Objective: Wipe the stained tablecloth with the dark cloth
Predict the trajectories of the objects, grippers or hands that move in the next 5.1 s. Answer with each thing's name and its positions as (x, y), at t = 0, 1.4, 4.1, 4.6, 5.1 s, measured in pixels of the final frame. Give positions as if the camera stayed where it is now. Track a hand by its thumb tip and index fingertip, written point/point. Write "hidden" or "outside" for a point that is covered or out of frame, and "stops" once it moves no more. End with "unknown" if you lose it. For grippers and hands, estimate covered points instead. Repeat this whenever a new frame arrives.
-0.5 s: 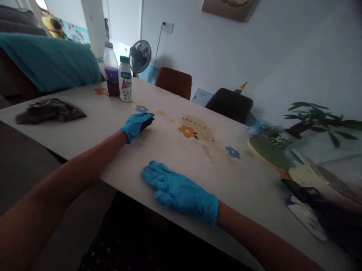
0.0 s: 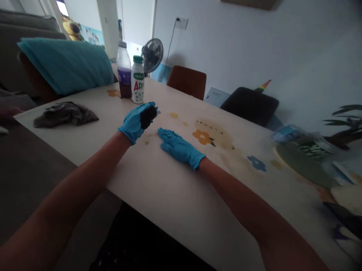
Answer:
small black wiping cloth: (148, 116) (148, 121) (160, 134) (188, 148) (219, 165)
left hand: (149, 103)/(153, 104) (153, 110)/(154, 110) (168, 145)/(170, 127) unknown
right hand: (158, 146)/(155, 131) (207, 112)/(190, 116) (266, 144)/(244, 142) (241, 128)/(223, 120) (259, 118)/(226, 114)

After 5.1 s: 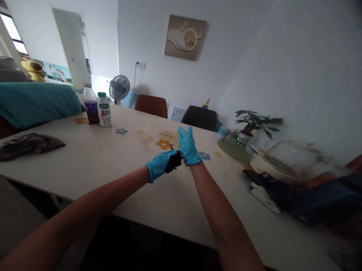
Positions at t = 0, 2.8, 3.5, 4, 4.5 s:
left hand: (178, 149)/(177, 156) (183, 147)/(182, 149) (183, 157)/(186, 157) (152, 138)/(152, 138) (189, 153)/(186, 157)
right hand: (189, 124)/(173, 125) (277, 161)/(259, 158) (264, 162)/(249, 159) (258, 160)/(242, 158) (253, 159)/(239, 159)

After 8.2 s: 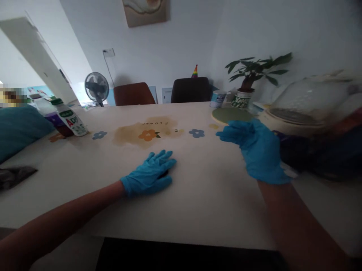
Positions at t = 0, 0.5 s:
left hand: (167, 178)/(175, 163) (211, 144)/(213, 139)
right hand: (254, 113)/(233, 124) (274, 110)/(250, 119)

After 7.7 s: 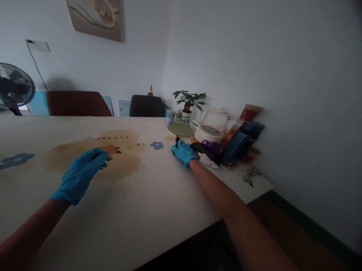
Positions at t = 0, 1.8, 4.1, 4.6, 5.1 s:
small black wiping cloth: (178, 144) (157, 157) outside (109, 205) (87, 208)
right hand: (174, 147)/(179, 141) (158, 167)/(153, 156) outside (109, 237)/(110, 198) unknown

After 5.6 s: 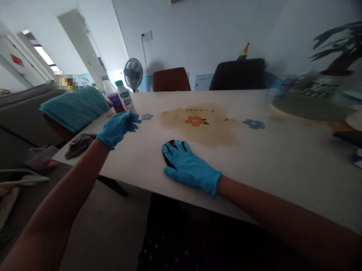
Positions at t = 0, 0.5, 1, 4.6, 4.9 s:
small black wiping cloth: (169, 155) (116, 136) (114, 152) (181, 159) (182, 159)
left hand: (129, 113)/(136, 116) (106, 114)/(113, 115) (108, 124)/(117, 124) (109, 132)/(113, 127) (106, 132)/(109, 128)
right hand: (163, 170)/(161, 148) (99, 153)/(106, 138) (110, 173)/(110, 151) (192, 181)/(176, 159) (188, 176)/(173, 158)

